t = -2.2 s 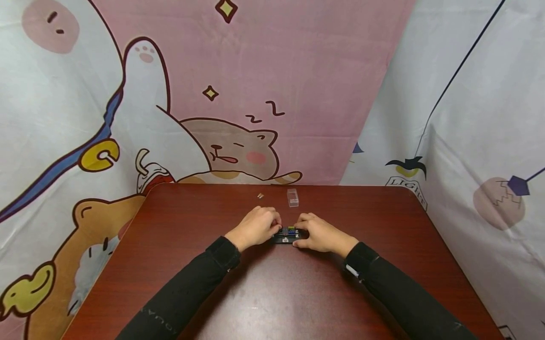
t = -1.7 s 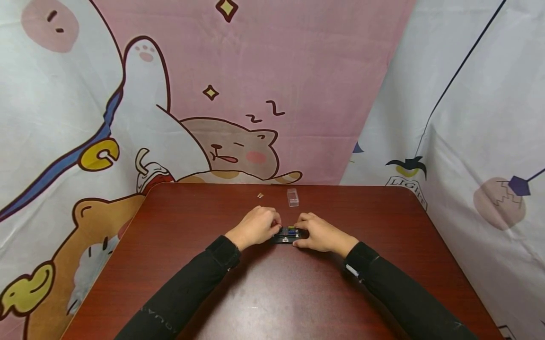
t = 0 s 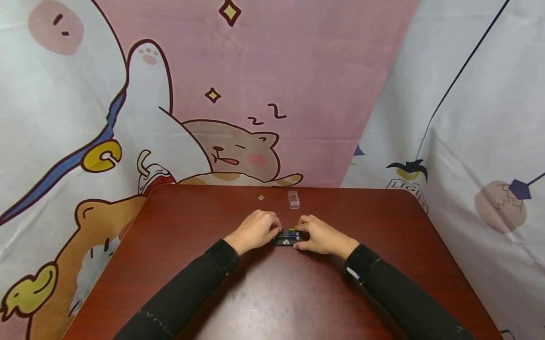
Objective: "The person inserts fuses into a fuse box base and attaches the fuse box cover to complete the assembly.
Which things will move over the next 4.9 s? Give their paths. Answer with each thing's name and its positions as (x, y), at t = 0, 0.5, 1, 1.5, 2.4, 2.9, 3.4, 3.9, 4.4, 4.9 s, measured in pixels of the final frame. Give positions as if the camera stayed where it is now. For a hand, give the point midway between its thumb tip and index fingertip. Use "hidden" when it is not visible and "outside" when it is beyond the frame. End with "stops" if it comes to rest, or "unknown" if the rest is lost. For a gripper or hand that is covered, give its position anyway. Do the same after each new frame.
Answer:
small orange blade fuse: (261, 197) (261, 197) (261, 197) hidden hidden hidden (260, 202) (270, 209) hidden hidden
left hand: (280, 232) (267, 215) (258, 196) (262, 196) (257, 199) (256, 201) (256, 202) (267, 211) (277, 223) (279, 232)

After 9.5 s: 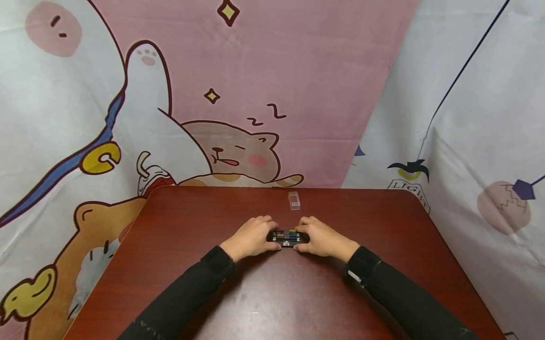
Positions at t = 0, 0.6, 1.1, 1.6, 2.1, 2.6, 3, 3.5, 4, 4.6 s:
clear plastic fuse box cover: (294, 200) (294, 200) (294, 200) (294, 200) (294, 200) (294, 200) (294, 200) (296, 199) (299, 203) (288, 225)
right hand: (294, 243) (294, 243) (294, 241) (301, 227) (302, 202) (297, 202) (295, 206) (298, 206) (303, 207) (291, 227)

